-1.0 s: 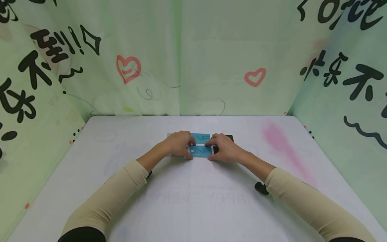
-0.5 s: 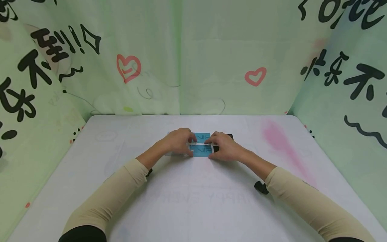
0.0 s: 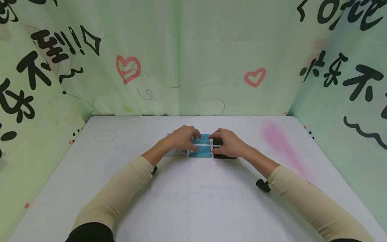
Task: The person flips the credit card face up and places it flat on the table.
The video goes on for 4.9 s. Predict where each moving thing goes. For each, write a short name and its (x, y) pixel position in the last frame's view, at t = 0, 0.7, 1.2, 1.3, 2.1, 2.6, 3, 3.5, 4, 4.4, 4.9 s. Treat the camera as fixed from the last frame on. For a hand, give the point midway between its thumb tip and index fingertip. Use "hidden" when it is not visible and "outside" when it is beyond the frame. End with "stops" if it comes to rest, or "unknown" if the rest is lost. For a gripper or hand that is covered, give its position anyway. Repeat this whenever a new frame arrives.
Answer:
left hand: (205, 143) (215, 139) (220, 137) stops
right hand: (215, 144) (224, 138) (232, 137) (232, 137) (235, 139) stops

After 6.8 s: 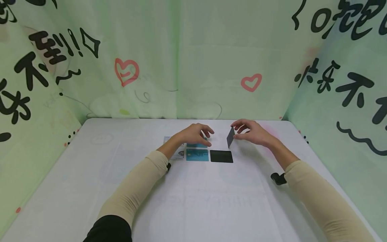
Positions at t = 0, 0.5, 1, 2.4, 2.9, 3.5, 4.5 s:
black chip card: (230, 137) (230, 137) (229, 136) (225, 136) (223, 138) (222, 139) (220, 141)
right hand: (237, 131) (234, 136) (232, 138) (231, 139) stops

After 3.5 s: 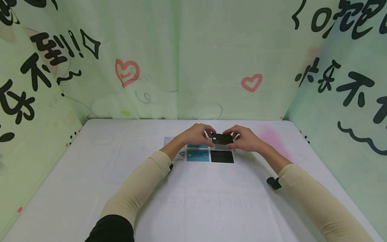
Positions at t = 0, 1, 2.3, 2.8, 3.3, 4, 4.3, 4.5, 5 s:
left hand: (220, 139) (219, 141) (217, 142) (218, 141) (219, 147) (220, 153) stops
right hand: (229, 140) (231, 141) (229, 142) (231, 141) (234, 146) (233, 154) stops

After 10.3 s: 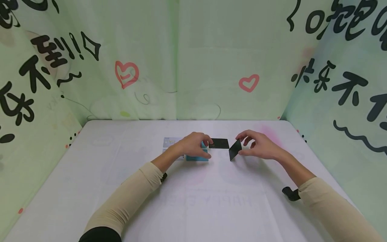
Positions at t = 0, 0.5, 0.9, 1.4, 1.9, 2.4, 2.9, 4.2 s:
black VIP card: (235, 149) (234, 150) (234, 149) (233, 149) (230, 149) (227, 149) (225, 151) (221, 154)
right hand: (242, 146) (240, 145) (238, 148) (236, 151) (234, 153) stops

